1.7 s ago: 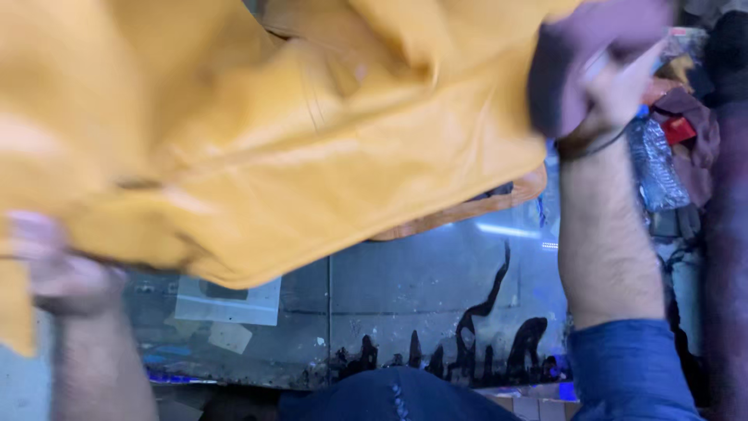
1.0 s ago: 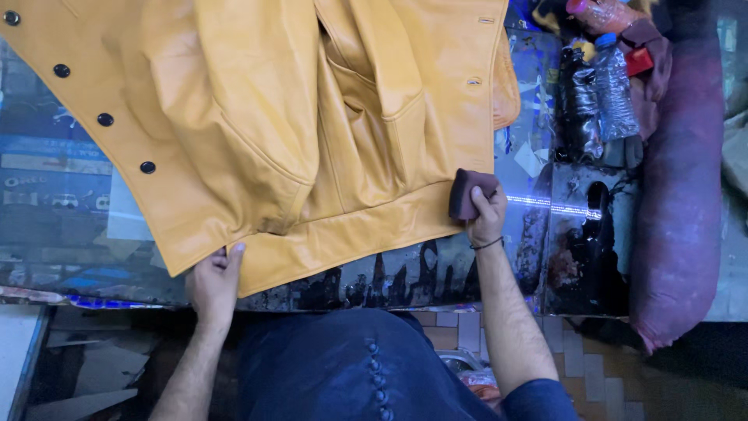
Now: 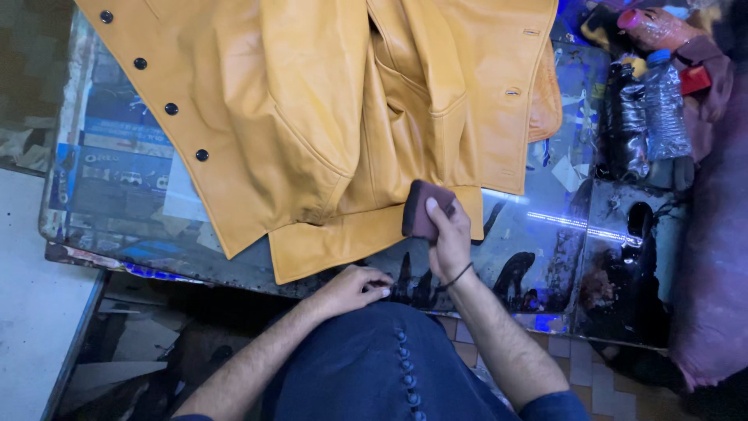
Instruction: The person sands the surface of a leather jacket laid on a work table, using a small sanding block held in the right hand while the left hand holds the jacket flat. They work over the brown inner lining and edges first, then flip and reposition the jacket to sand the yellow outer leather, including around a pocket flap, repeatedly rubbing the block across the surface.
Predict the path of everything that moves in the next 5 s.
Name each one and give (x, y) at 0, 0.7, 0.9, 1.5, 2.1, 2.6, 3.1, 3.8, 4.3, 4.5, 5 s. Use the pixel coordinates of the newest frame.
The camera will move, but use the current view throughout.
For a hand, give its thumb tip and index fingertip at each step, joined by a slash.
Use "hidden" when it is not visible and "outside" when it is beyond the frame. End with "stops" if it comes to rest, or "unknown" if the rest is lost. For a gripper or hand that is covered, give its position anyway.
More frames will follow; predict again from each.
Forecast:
yellow leather jacket: (333, 105) (321, 93) (321, 94) (325, 102) (329, 109) (318, 120) (325, 120) (317, 110) (317, 110) (315, 107) (317, 98)
dark brown sanding block: (425, 209) (432, 224) (442, 243) (406, 222) (408, 225) (435, 270) (469, 250) (463, 242) (458, 215) (467, 212) (498, 242)
left hand: (388, 290)/(392, 277) (358, 184)/(363, 168) (345, 184)/(350, 166) (333, 240)/(329, 221) (275, 226)/(264, 219) (353, 275)/(361, 267) (402, 249)/(409, 222) (426, 254)/(427, 208) (422, 258)/(419, 200) stops
right hand: (430, 202)/(427, 191) (439, 216)/(437, 206) (444, 232)/(441, 220) (412, 211)/(388, 201) (409, 215)/(385, 207) (443, 262)/(435, 248) (481, 246)/(466, 220) (465, 249)/(474, 238) (446, 225)/(449, 212) (451, 218)/(457, 209) (481, 245)/(488, 238)

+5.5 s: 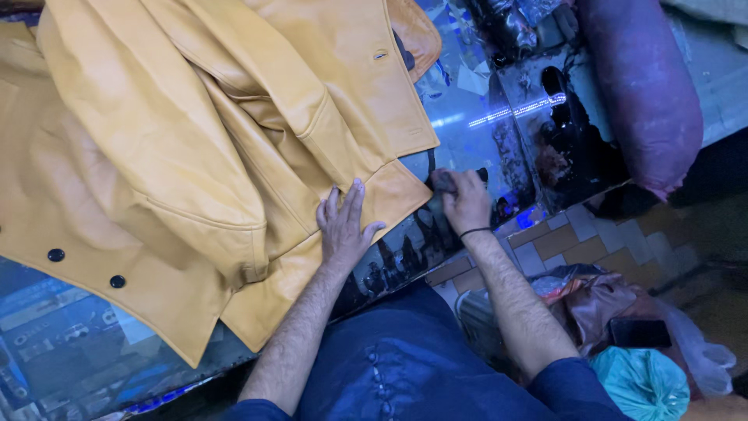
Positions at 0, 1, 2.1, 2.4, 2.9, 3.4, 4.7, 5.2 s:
yellow leather jacket: (199, 146) (154, 129) (143, 127) (146, 131) (157, 139) (168, 151) (167, 171) (153, 176)
dark brown sanding block: (443, 181) (356, 206) (360, 206) (364, 210) (345, 259) (389, 214) (288, 289) (317, 244)
left hand: (384, 228)/(359, 185) (360, 244)/(341, 186) (331, 281)/(296, 215) (330, 281)/(300, 216) (304, 295)/(297, 265) (302, 298)/(291, 264) (300, 291)/(272, 251) (299, 296)/(270, 256)
right hand: (435, 191)/(439, 178) (367, 208)/(365, 195) (345, 232)/(341, 212) (354, 234)/(350, 214) (355, 263)/(349, 247) (388, 235)/(374, 221) (309, 274)/(291, 265) (325, 251)/(309, 240)

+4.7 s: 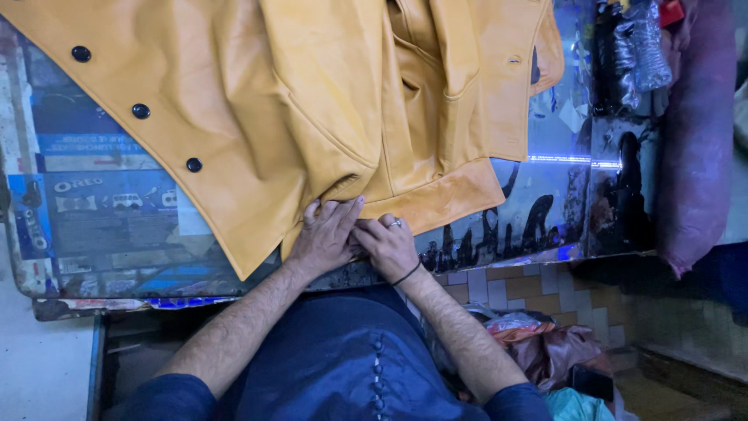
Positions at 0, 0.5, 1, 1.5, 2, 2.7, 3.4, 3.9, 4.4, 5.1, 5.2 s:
yellow leather jacket: (310, 82) (307, 79) (305, 83) (299, 82) (301, 88) (298, 88) (298, 93) (300, 95) (306, 111) (276, 85) (279, 79)
dark brown sanding block: (360, 240) (401, 208) (390, 210) (345, 225) (320, 223) (322, 228) (279, 266) (283, 280) (335, 229) (394, 230) (303, 260)
left hand: (363, 246)/(360, 198) (362, 250)/(359, 202) (315, 229)/(323, 199) (309, 223)/(317, 192) (305, 195)/(305, 157) (272, 203)/(276, 164) (271, 201)/(279, 165) (271, 202)/(278, 166) (271, 206)/(280, 173) (264, 209)/(276, 177) (263, 208)/(275, 176)
right hand: (384, 233)/(372, 219) (404, 218)/(395, 202) (381, 227)/(366, 208) (364, 233)/(350, 215) (327, 237)/(311, 219) (307, 232)/(312, 223) (294, 270)/(280, 259) (310, 268)/(294, 253) (321, 246)/(322, 233) (383, 244)/(389, 226) (330, 270)/(327, 243)

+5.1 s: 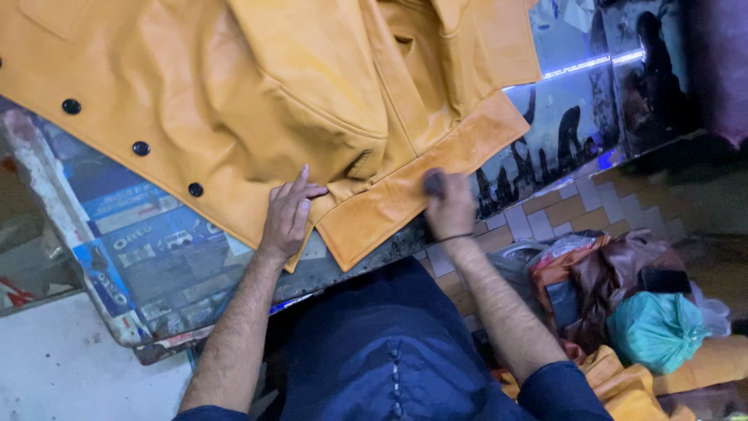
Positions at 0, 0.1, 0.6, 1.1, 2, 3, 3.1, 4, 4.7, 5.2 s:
yellow leather jacket: (280, 76) (282, 69) (281, 73) (283, 67) (298, 26) (259, 90) (223, 111) (345, 65) outside (322, 64)
dark brown sanding block: (434, 184) (356, 239) (379, 252) (348, 216) (400, 223) (591, 84) (593, 78) (645, 13) outside (544, 125)
left hand: (307, 201)/(307, 167) (306, 201)/(307, 167) (306, 202)/(314, 181) (302, 204)/(305, 174) (304, 199)/(298, 173) (202, 269)/(179, 258) (191, 291)/(166, 289) (237, 201)/(221, 184) outside (136, 225)/(118, 238)
right hand: (426, 202)/(427, 182) (384, 241)/(374, 217) (406, 246)/(399, 224) (345, 242)/(339, 222) (416, 231)/(408, 223) (601, 79)/(588, 69) (616, 71)/(594, 60) (666, 5)/outside outside (550, 122)/(555, 108)

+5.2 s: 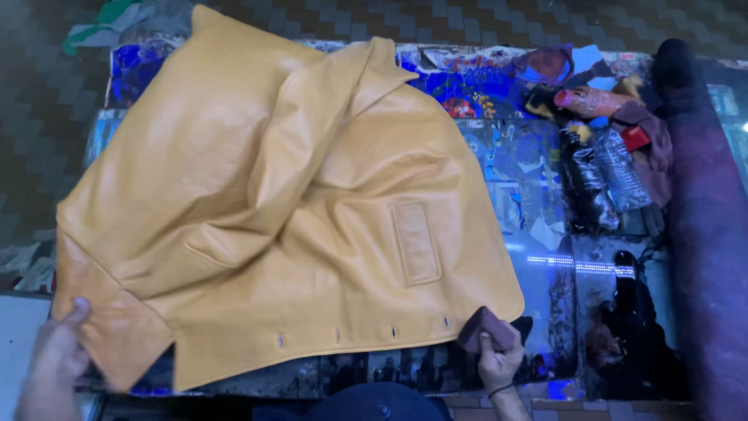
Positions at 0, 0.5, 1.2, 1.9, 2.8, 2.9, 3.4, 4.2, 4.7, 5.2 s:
yellow leather jacket: (286, 216) (266, 242) (265, 231) (262, 234) (290, 214) (306, 197) (307, 207) (307, 229) (310, 214) (305, 209)
dark brown sanding block: (484, 331) (478, 371) (451, 124) (466, 163) (522, 96) (540, 87) (522, 265) (548, 305) (521, 341) (519, 348)
right hand: (489, 331)/(499, 319) (483, 367)/(485, 355) (455, 108)/(440, 109) (466, 151)/(453, 155) (529, 85)/(556, 79) (556, 72)/(592, 73) (535, 262)/(536, 254) (571, 308)/(558, 291) (539, 339)/(541, 326) (544, 345)/(546, 334)

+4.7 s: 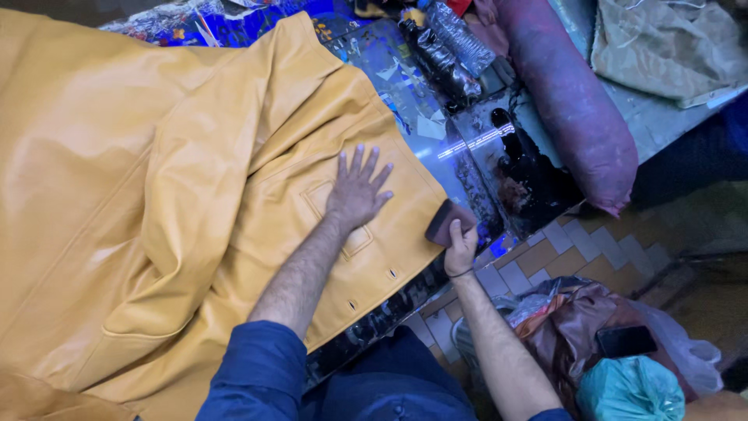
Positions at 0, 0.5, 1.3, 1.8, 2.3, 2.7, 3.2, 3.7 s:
yellow leather jacket: (193, 222) (183, 220) (201, 212) (248, 184) (292, 186) (298, 208) stops
dark brown sanding block: (449, 223) (450, 230) (444, 232) (468, 216) (545, 162) (552, 159) (551, 170) (529, 196)
left hand: (396, 197)/(395, 163) (364, 241)/(372, 210) (378, 145)/(364, 115) (392, 139)/(379, 110) (411, 201)/(394, 171) (416, 198)/(399, 168) stops
right hand: (461, 213)/(458, 202) (466, 215)/(464, 205) (451, 224)/(448, 214) (472, 210)/(469, 199) (541, 167)/(545, 153) (549, 155)/(555, 142) (545, 175)/(545, 166) (536, 195)/(526, 188)

